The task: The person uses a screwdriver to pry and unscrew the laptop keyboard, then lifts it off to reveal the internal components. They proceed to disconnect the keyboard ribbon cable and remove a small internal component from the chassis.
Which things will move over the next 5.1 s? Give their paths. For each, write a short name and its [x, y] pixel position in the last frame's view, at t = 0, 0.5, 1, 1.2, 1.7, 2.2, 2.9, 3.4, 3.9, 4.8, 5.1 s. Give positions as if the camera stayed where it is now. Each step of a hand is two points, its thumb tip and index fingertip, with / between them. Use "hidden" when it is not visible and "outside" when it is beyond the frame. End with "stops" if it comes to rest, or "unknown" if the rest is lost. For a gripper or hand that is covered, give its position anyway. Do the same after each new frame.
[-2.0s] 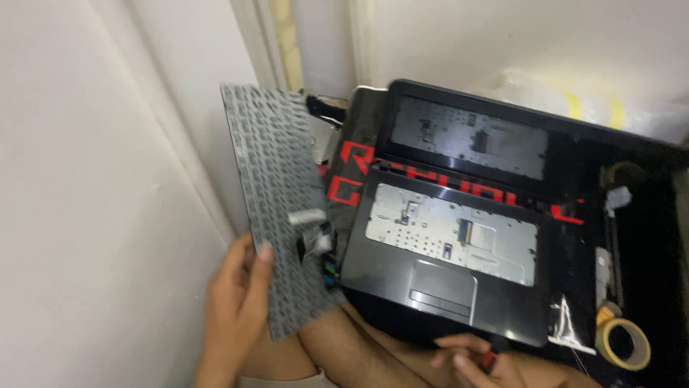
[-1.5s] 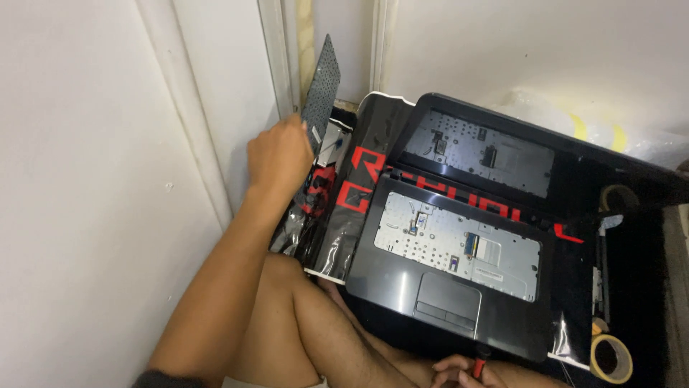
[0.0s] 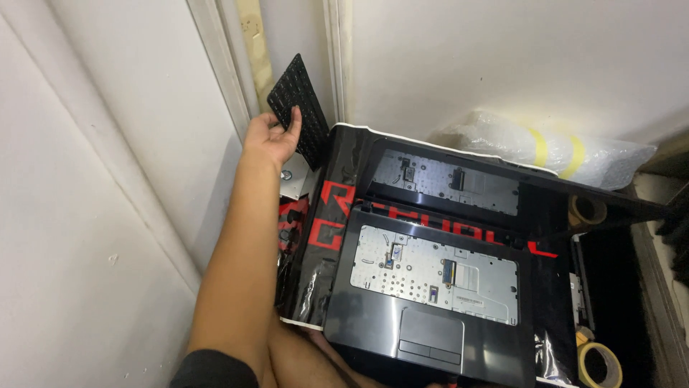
black laptop keyboard: [300, 111] [295, 99] [286, 98] [292, 104] stops
red-handled screwdriver: hidden hidden [447, 385] outside outside [597, 302] [538, 304] hidden hidden hidden hidden
black and white precision screwdriver: hidden hidden hidden hidden hidden hidden hidden hidden hidden [540, 299] [442, 246]
left hand: [275, 115]/[288, 115] [269, 89]/[280, 95] [258, 100]/[273, 102] [282, 125]/[281, 124] [316, 236]/[322, 222] [327, 222]/[331, 210] [329, 226]/[337, 213] [340, 229]/[350, 219] [342, 229]/[353, 220] [334, 221]/[342, 211] [329, 216]/[337, 206]

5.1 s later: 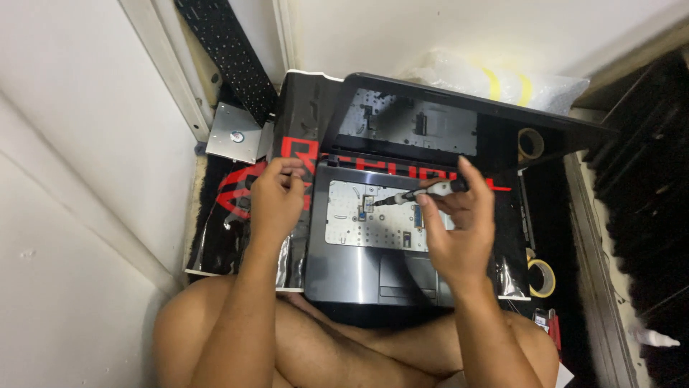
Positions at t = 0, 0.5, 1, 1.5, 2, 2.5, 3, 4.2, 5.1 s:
black and white precision screwdriver: [422, 194] [395, 202] [372, 201] [369, 200] [372, 204] [373, 206] [375, 204] [368, 206] [369, 201]
left hand: [296, 177]/[303, 165] [299, 176]/[306, 165] [335, 189]/[350, 183] [368, 210]/[371, 202] [375, 211]/[369, 206] [374, 213]/[376, 201] [377, 207]/[370, 202] [385, 220]/[364, 204] [377, 213]/[374, 191]
right hand: [429, 200]/[472, 164] [400, 208]/[425, 174] [363, 212]/[368, 187] [374, 204]/[365, 176] [373, 205]/[372, 184] [369, 205]/[369, 185] [364, 207]/[373, 186] [360, 214]/[367, 192] [369, 200]/[361, 177]

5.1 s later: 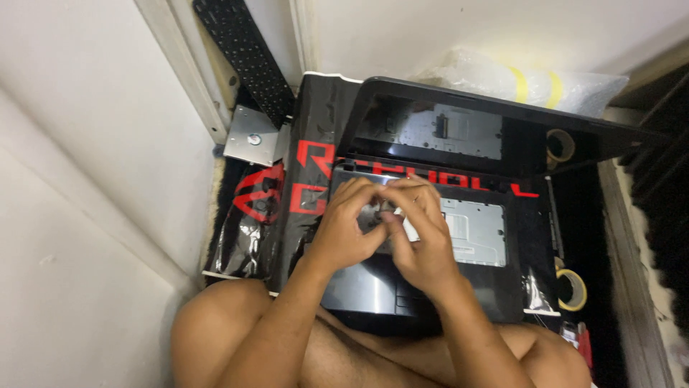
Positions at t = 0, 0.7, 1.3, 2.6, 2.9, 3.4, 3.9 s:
black and white precision screwdriver: [385, 210] [385, 212] [388, 208] [455, 223] [456, 240] [491, 240] [500, 242]
left hand: [394, 222]/[391, 200] [395, 227]/[385, 206] [393, 216]/[382, 209] [361, 229]/[374, 221] [404, 248]/[413, 256] [404, 237]/[393, 255] [393, 240]/[394, 238]
right hand: [386, 210]/[378, 186] [379, 221]/[383, 190] [375, 216]/[383, 191] [468, 223]/[499, 199] [482, 238]/[492, 221] [508, 241]/[543, 223] [521, 243]/[556, 229]

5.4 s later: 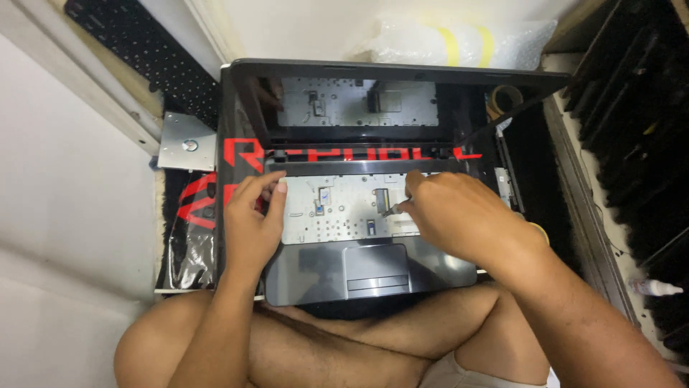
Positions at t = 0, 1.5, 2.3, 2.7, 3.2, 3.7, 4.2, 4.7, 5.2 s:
black and white precision screwdriver: [402, 206] [408, 193] [410, 192] [414, 195] [420, 196] [402, 208] [415, 220] [404, 220] [403, 211]
left hand: [281, 186]/[286, 175] [302, 221]/[317, 208] [301, 219]/[323, 208] [302, 206]/[319, 189] [386, 215]/[396, 187] [413, 215]/[397, 205] [424, 213]/[396, 212] [403, 220]/[400, 215] [394, 221]/[399, 208]
right hand: [417, 209]/[419, 194] [409, 193]/[421, 164] [407, 195]/[411, 177] [412, 194]/[420, 178] [416, 199]/[420, 182] [400, 214]/[407, 201] [399, 230]/[400, 224] [401, 231]/[411, 225] [400, 220]/[415, 211]

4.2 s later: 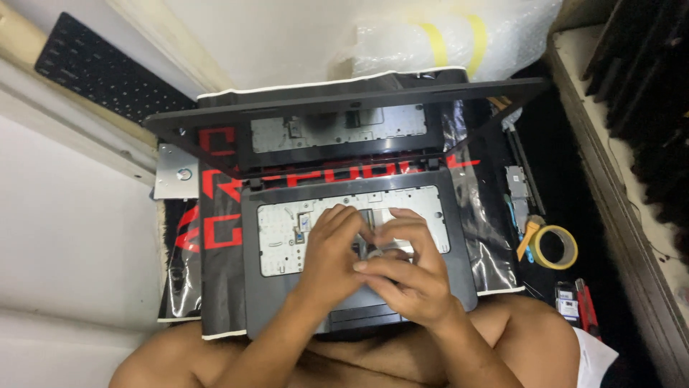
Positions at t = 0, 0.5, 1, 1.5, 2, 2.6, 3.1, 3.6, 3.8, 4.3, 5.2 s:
black and white precision screwdriver: [382, 255] [372, 254] [373, 244] [397, 233] [382, 231] [373, 237] [413, 225] [436, 212] [444, 209] stops
left hand: [395, 246]/[365, 246] [378, 251]/[371, 248] [369, 251]/[372, 238] [326, 221]/[341, 198] [329, 227]/[350, 210] [378, 250]/[372, 231] [353, 256]/[354, 234] [364, 242]/[366, 234] [364, 238]/[365, 234] [321, 221]/[321, 228] [322, 260]/[321, 257]
right hand: [362, 269]/[360, 265] [366, 269]/[374, 264] [367, 256]/[378, 249] [393, 235]/[412, 219] [380, 241]/[388, 223] [373, 244]/[378, 232] [429, 229]/[454, 197] [451, 216]/[486, 184] [464, 211]/[502, 182] [461, 206]/[495, 178] [467, 203]/[500, 177]

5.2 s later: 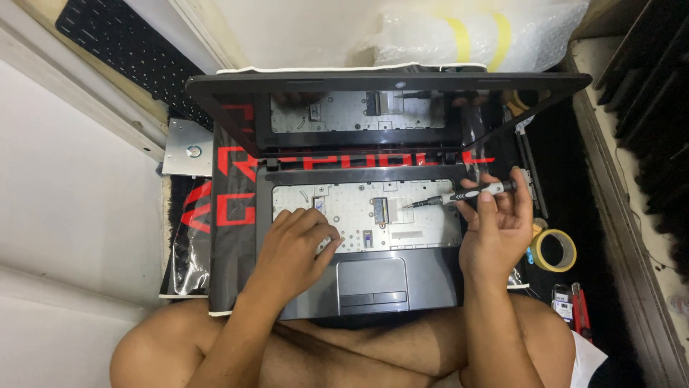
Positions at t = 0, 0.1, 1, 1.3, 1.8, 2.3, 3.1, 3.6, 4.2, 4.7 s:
black and white precision screwdriver: [461, 196] [459, 195] [387, 170] [373, 164] [377, 160] [372, 168] [378, 169] [371, 163] [369, 160] [368, 170]
left hand: [337, 241]/[336, 238] [335, 242]/[336, 239] [321, 223]/[324, 213] [368, 184]/[375, 158] [372, 176]/[372, 171] [376, 177]/[364, 167] [382, 172]/[368, 165] [372, 173]/[373, 162] [377, 175]/[378, 165] [380, 178]/[367, 169]
right hand: [484, 194]/[518, 171] [482, 196]/[518, 172] [397, 174]/[412, 143] [360, 166]/[375, 141] [366, 159]/[375, 138] [357, 173]/[371, 148] [360, 170]/[375, 152] [376, 161]/[370, 142] [370, 161]/[363, 147] [358, 171]/[360, 159]

